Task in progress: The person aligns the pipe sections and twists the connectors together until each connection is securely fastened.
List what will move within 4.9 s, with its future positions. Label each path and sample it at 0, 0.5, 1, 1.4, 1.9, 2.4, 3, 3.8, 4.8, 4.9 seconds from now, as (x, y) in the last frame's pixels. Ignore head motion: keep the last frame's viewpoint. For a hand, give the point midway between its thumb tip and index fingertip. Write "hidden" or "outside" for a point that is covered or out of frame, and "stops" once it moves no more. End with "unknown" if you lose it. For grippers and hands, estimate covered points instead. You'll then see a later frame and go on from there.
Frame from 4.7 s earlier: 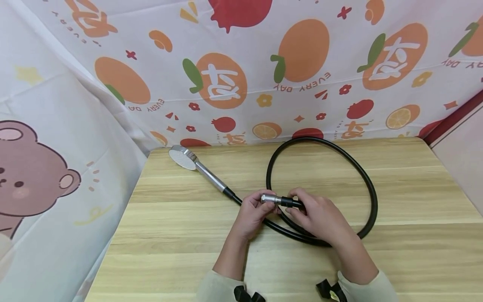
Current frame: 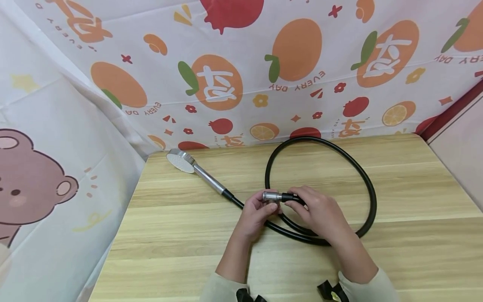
black shower hose with chrome shower head: (309, 138) (308, 138) (308, 137) (304, 139) (295, 143) (296, 143) (298, 146) stops
small silver pipe connector: (271, 196) (273, 199) (273, 195) (279, 200) (274, 192) (275, 191) (278, 191) stops
left hand: (266, 199) (267, 201) (266, 198) (273, 202) (267, 194) (265, 192) (267, 191) (266, 188) stops

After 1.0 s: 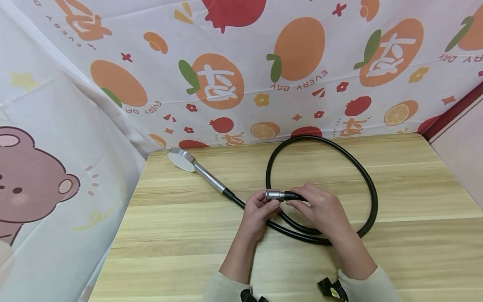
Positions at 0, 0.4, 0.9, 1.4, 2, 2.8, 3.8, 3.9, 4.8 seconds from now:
black shower hose with chrome shower head: (309, 137) (306, 139) (297, 143) (297, 143) (299, 145) stops
small silver pipe connector: (274, 195) (280, 200) (275, 192) (276, 191) (279, 191) (279, 189) (280, 188) (280, 188) (305, 169)
left hand: (267, 198) (274, 202) (268, 194) (266, 192) (268, 191) (267, 188) stops
right hand: (277, 200) (284, 196) (278, 196) (276, 194) (278, 195) (276, 195) (277, 194) (277, 194) (300, 182)

